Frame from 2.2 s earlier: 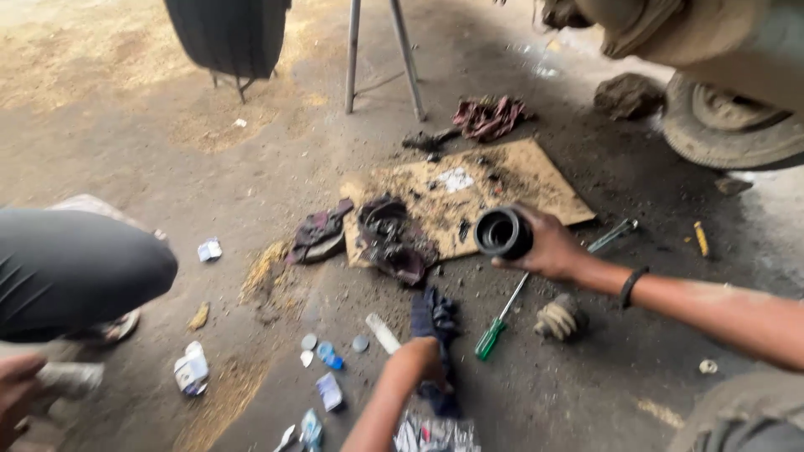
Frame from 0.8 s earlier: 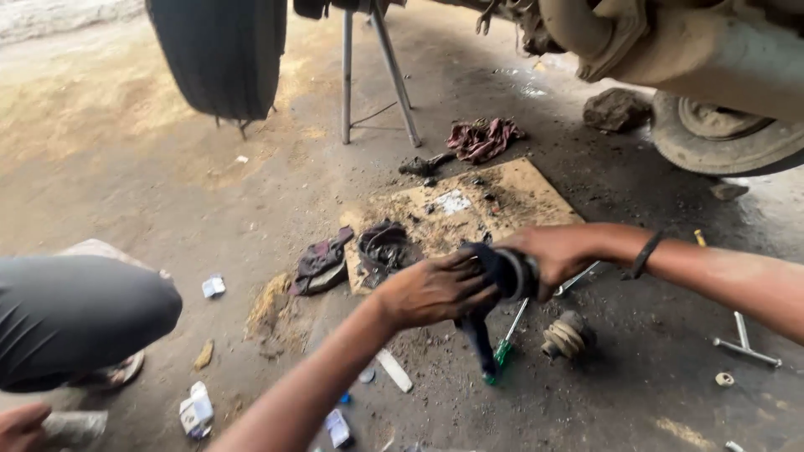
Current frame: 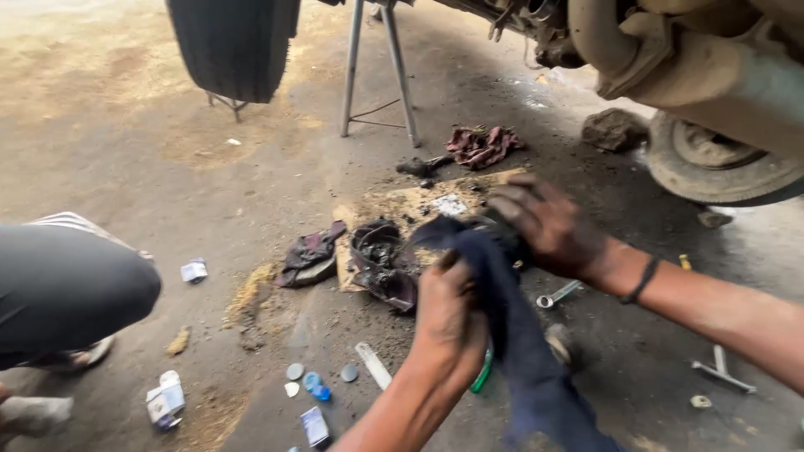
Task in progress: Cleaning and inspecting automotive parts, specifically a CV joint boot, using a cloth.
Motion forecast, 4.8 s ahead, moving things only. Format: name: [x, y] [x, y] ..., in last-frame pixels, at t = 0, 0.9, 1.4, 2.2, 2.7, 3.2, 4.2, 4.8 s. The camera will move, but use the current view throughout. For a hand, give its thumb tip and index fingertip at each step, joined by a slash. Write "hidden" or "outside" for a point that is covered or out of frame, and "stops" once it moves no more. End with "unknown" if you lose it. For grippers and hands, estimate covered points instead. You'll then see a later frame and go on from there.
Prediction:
black ribbed rubber CV joint boot: [500, 235] [529, 275] [547, 284] [505, 278] [491, 265] [465, 248] [489, 295] [472, 284]
dark navy cloth: [515, 326] [458, 302] [494, 293] [475, 289] [509, 366] [424, 255] [513, 387] [406, 278]
left hand: [491, 270]/[500, 251] [468, 270]/[487, 269] [514, 324]/[527, 297] [477, 324]/[499, 287] [505, 303]/[497, 285] [464, 279]/[462, 259] [477, 336]/[480, 310] [462, 331]/[461, 306]
right hand: [502, 232]/[492, 198] [540, 328]/[509, 276] [558, 337]/[508, 280] [520, 301]/[494, 272] [493, 264]/[474, 239] [476, 253]/[456, 214] [479, 287]/[471, 264] [496, 295]/[482, 268]

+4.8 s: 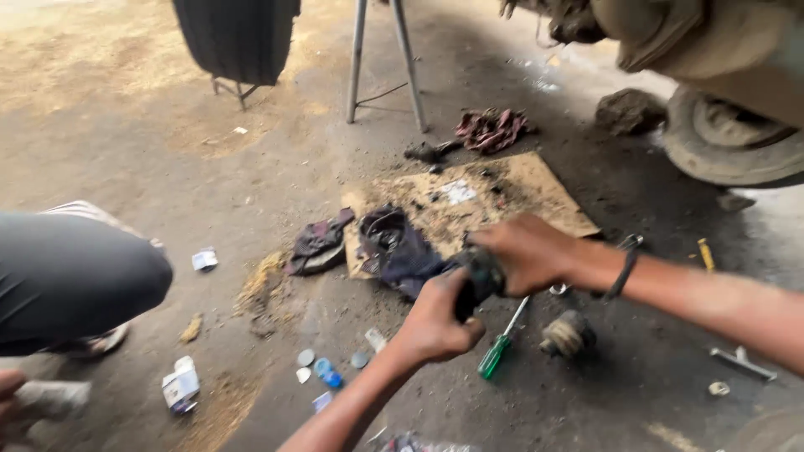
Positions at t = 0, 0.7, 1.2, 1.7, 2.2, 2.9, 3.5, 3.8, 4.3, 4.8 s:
black ribbed rubber CV joint boot: [481, 271] [485, 277] [482, 246] [548, 242] [542, 245] [533, 251] [529, 247] [527, 256] [517, 259] [504, 244]
dark navy cloth: [415, 266] [397, 250] [535, 366] [422, 259] [448, 294] [417, 258] [496, 259] [511, 288] [443, 295] [508, 332]
left hand: [472, 318]/[470, 293] [462, 318]/[472, 289] [464, 255]/[465, 248] [409, 220]/[411, 218] [435, 253]/[429, 225] [390, 209]/[404, 195] [478, 245]/[483, 234] [498, 307]/[522, 258] [508, 319]/[517, 274] [519, 295]/[514, 250]
right hand: [506, 282]/[491, 256] [508, 310]/[468, 269] [484, 259]/[470, 213] [535, 277]/[526, 217] [530, 283]/[520, 224] [525, 289]/[511, 234] [520, 288]/[502, 233] [532, 296]/[502, 252] [540, 272]/[522, 249] [505, 249]/[477, 219]

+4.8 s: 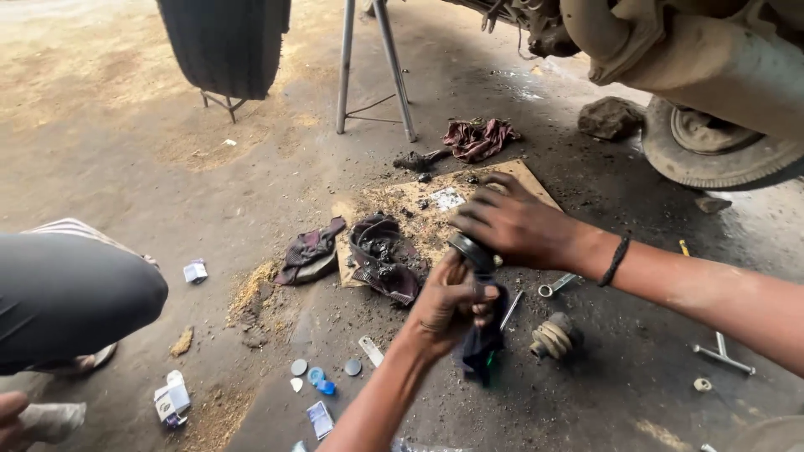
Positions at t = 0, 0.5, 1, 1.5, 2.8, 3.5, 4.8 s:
black ribbed rubber CV joint boot: [477, 245] [465, 244] [452, 254] [470, 272] [427, 237] [411, 240] [436, 225]
dark navy cloth: [484, 333] [396, 266] [448, 332] [414, 282] [390, 260] [472, 286] [339, 317]
left hand: [493, 295]/[488, 251] [478, 306]/[473, 258] [464, 303]/[461, 260] [484, 328]/[481, 264] [437, 277]/[424, 253] [384, 254]/[418, 244] [444, 258]/[459, 265]
right hand: [480, 250]/[451, 221] [485, 240]/[458, 217] [485, 270]/[429, 224] [501, 275]/[433, 225] [445, 273]/[413, 220] [448, 254]/[399, 224] [415, 215]/[422, 211]

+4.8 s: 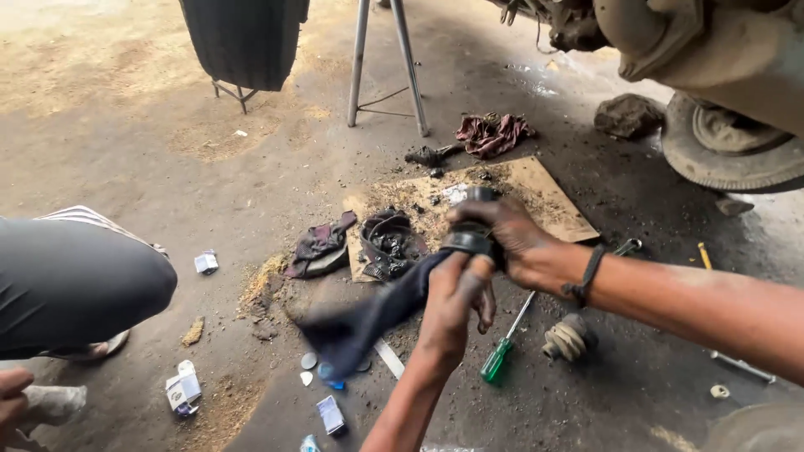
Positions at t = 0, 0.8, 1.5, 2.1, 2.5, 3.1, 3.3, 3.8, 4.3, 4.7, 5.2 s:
black ribbed rubber CV joint boot: [475, 227] [461, 211] [429, 210] [456, 235] [442, 217] [456, 250] [429, 230] [454, 228] [517, 200] [522, 217] [523, 230]
dark navy cloth: [371, 314] [345, 264] [383, 288] [523, 298] [356, 253] [543, 322] [389, 270] [452, 275] [464, 346] [468, 340] [465, 331]
left hand: [486, 263]/[496, 270] [506, 258]/[475, 248] [431, 239]/[444, 236] [441, 277]/[459, 262] [460, 256]/[444, 258] [461, 298]/[467, 259] [445, 271]/[440, 265] [468, 279]/[463, 250] [420, 298]/[424, 291] [441, 334]/[430, 337] [439, 307]/[440, 304]
right hand: [453, 215]/[458, 211] [447, 157]/[448, 174] [456, 186]/[437, 193] [444, 193]/[418, 207] [451, 168]/[446, 195] [460, 224]/[431, 234] [447, 196]/[426, 207] [438, 213]/[439, 201] [517, 159]/[516, 164] [517, 180]/[516, 196] [522, 196]/[513, 212]

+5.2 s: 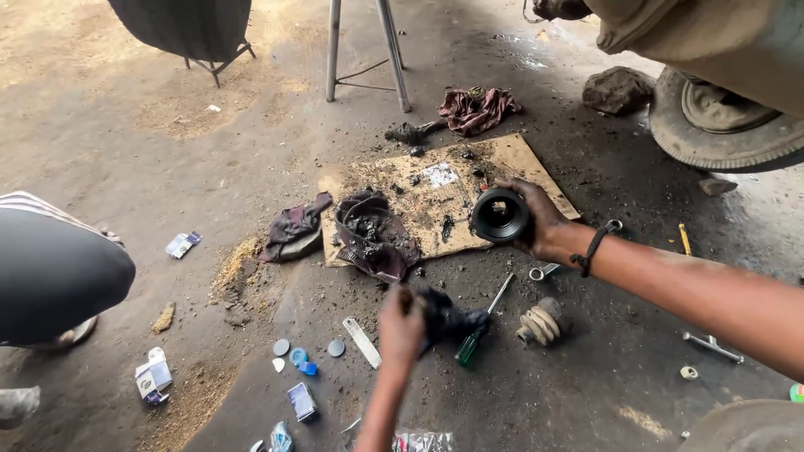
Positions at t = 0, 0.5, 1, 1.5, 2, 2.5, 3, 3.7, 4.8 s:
black ribbed rubber CV joint boot: [501, 215] [500, 220] [495, 235] [477, 231] [458, 232] [447, 219] [454, 225] [424, 215] [409, 237]
dark navy cloth: [446, 320] [413, 300] [394, 333] [443, 250] [397, 258] [402, 257] [411, 273] [370, 263] [485, 272]
left hand: [418, 297]/[420, 294] [406, 283]/[406, 275] [390, 320]/[389, 315] [462, 290]/[472, 269] [481, 281]/[473, 255] [482, 270]/[471, 244] [488, 282]/[474, 244] [464, 268]/[451, 235] [407, 296]/[412, 251]
right hand: [500, 179]/[491, 196] [497, 185]/[495, 198] [490, 197]/[490, 214] [467, 199]/[467, 206] [449, 213]/[450, 219] [438, 197]/[446, 190] [438, 192]/[434, 204] [414, 178]/[422, 188] [423, 195]/[375, 209]

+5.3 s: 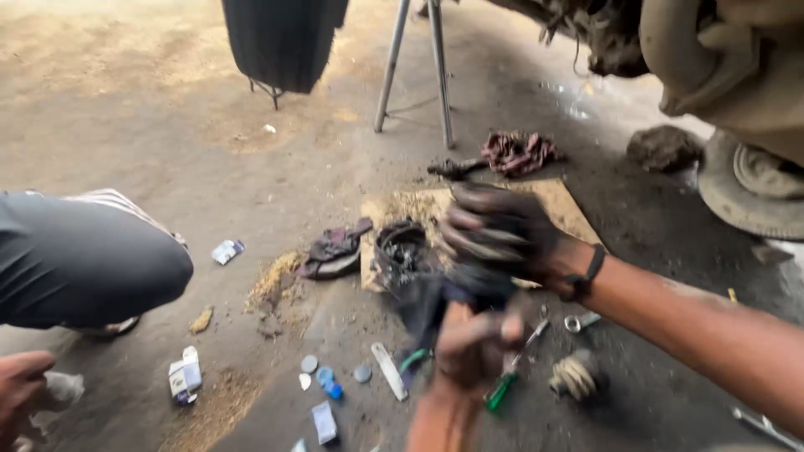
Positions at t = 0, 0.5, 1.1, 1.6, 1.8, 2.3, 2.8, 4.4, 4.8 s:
black ribbed rubber CV joint boot: [487, 246] [450, 236] [443, 264] [536, 302] [481, 284] [492, 262] [454, 268] [461, 268] [481, 253]
dark navy cloth: [440, 298] [351, 287] [432, 316] [471, 324] [478, 333] [454, 313] [379, 313] [367, 328] [501, 314]
left hand: [515, 311]/[525, 287] [464, 283]/[451, 261] [491, 314]/[491, 290] [550, 381]/[567, 309] [484, 352]/[500, 293] [537, 340]/[533, 290] [520, 353]/[514, 329] [481, 317]/[472, 310] [492, 321]/[489, 289]
right hand: [455, 191]/[456, 207] [452, 179]/[439, 197] [466, 241]/[427, 241] [538, 234]/[526, 236] [507, 248]/[470, 256] [462, 205]/[470, 226] [439, 218]/[434, 239] [453, 230]/[448, 245] [486, 225]/[462, 228]

